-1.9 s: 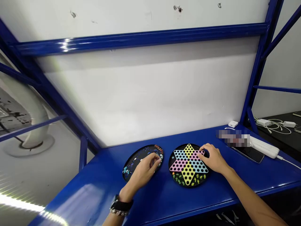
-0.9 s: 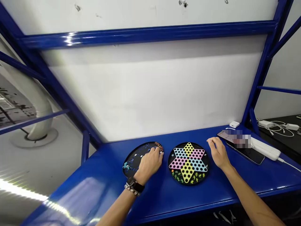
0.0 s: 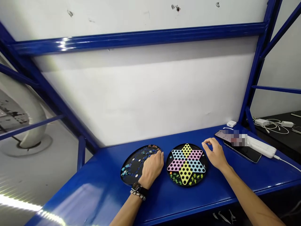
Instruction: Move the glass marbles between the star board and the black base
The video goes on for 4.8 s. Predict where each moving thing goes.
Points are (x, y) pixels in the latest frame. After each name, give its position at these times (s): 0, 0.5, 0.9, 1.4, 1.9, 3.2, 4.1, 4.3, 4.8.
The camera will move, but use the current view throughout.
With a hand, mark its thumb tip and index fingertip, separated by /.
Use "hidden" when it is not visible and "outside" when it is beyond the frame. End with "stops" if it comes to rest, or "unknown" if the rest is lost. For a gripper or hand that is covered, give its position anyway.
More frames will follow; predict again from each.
left hand: (163, 152)/(162, 157) (210, 154)/(208, 155) (196, 146)/(198, 148) (147, 160)/(148, 157) (152, 151)/(152, 152) (175, 150)/(179, 147) (158, 158)/(158, 159) (158, 159)/(158, 159) (158, 160)/(160, 156)
right hand: (203, 142)/(204, 145) (207, 140)/(206, 143) (205, 140)/(205, 145) (199, 149)/(201, 153) (199, 149)/(201, 152) (201, 146)/(203, 151) stops

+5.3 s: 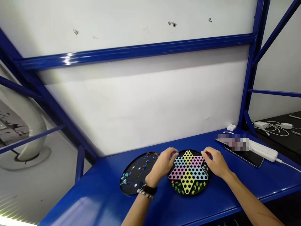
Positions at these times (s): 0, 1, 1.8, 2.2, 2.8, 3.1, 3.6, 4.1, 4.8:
left hand: (173, 155)/(174, 156) (184, 139)/(185, 140) (151, 159)/(154, 158) (152, 155)/(155, 158) (147, 169)/(148, 167) (153, 180)/(154, 181) (158, 169)/(159, 166) (163, 168)/(163, 167) (181, 149)/(180, 149)
right hand: (202, 152)/(206, 160) (207, 148)/(206, 159) (207, 149)/(206, 159) (207, 149)/(206, 159) (207, 149)/(206, 159) (206, 149)/(206, 160) stops

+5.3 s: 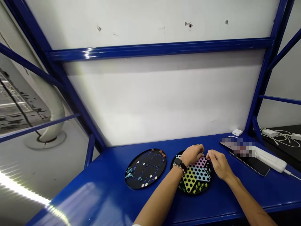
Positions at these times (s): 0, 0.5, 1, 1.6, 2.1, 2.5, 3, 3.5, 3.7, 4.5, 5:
left hand: (203, 155)/(204, 152) (183, 155)/(185, 153) (138, 170)/(137, 167) (137, 169)/(135, 171) (141, 165)/(139, 173) (184, 144)/(182, 150) (170, 146)/(171, 147) (140, 167)/(142, 166) (143, 170)/(142, 173) (143, 155)/(143, 155) (142, 155)/(141, 156)
right hand: (209, 151)/(209, 161) (209, 151)/(210, 162) (208, 152)/(213, 163) stops

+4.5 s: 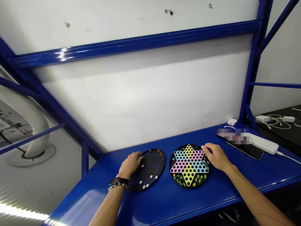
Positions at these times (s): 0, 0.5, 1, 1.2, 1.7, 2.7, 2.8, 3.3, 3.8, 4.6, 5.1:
bunch of orange glass marbles: (161, 154) (161, 154) (161, 154) (161, 154) hidden hidden hidden hidden (158, 150) (172, 155) (174, 156)
left hand: (141, 156)/(141, 156) (140, 156)/(139, 157) (186, 146)/(186, 146) (184, 148)/(185, 146) (167, 146)/(165, 140) (164, 151)/(163, 154) (164, 150)/(164, 153) (166, 151)/(163, 161) (159, 141)/(160, 152) (176, 147)/(176, 156) (178, 150)/(177, 154)

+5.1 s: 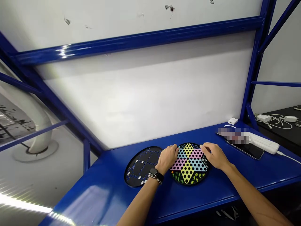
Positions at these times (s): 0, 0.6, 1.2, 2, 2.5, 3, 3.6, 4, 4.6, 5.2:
round black lid with printed game face: (144, 167) (144, 167) (144, 167) (172, 164) (190, 162) (188, 163) (189, 163) (189, 162) (189, 162) (175, 167)
right hand: (201, 146)/(210, 154) (201, 146)/(209, 154) (201, 146)/(210, 154) (202, 145)/(201, 148) (203, 148)/(204, 148) (199, 155)/(200, 148) (198, 160)/(201, 146) (198, 160)/(200, 146) (199, 156)/(208, 156) (207, 138)/(209, 147)

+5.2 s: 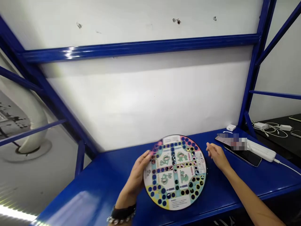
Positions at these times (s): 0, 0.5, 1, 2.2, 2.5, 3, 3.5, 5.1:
round black lid with printed game face: (175, 172) (135, 169) stops
left hand: (153, 152)/(153, 156) (150, 172)/(148, 172) (175, 181)/(178, 179) (172, 183)/(174, 176) (172, 182)/(174, 180) (173, 182)/(174, 182) (173, 180)/(174, 178) (172, 181)/(173, 181)
right hand: (207, 143)/(208, 153) (205, 146)/(211, 155) (203, 149)/(208, 157) (202, 152)/(207, 159) (201, 153)/(206, 160) stops

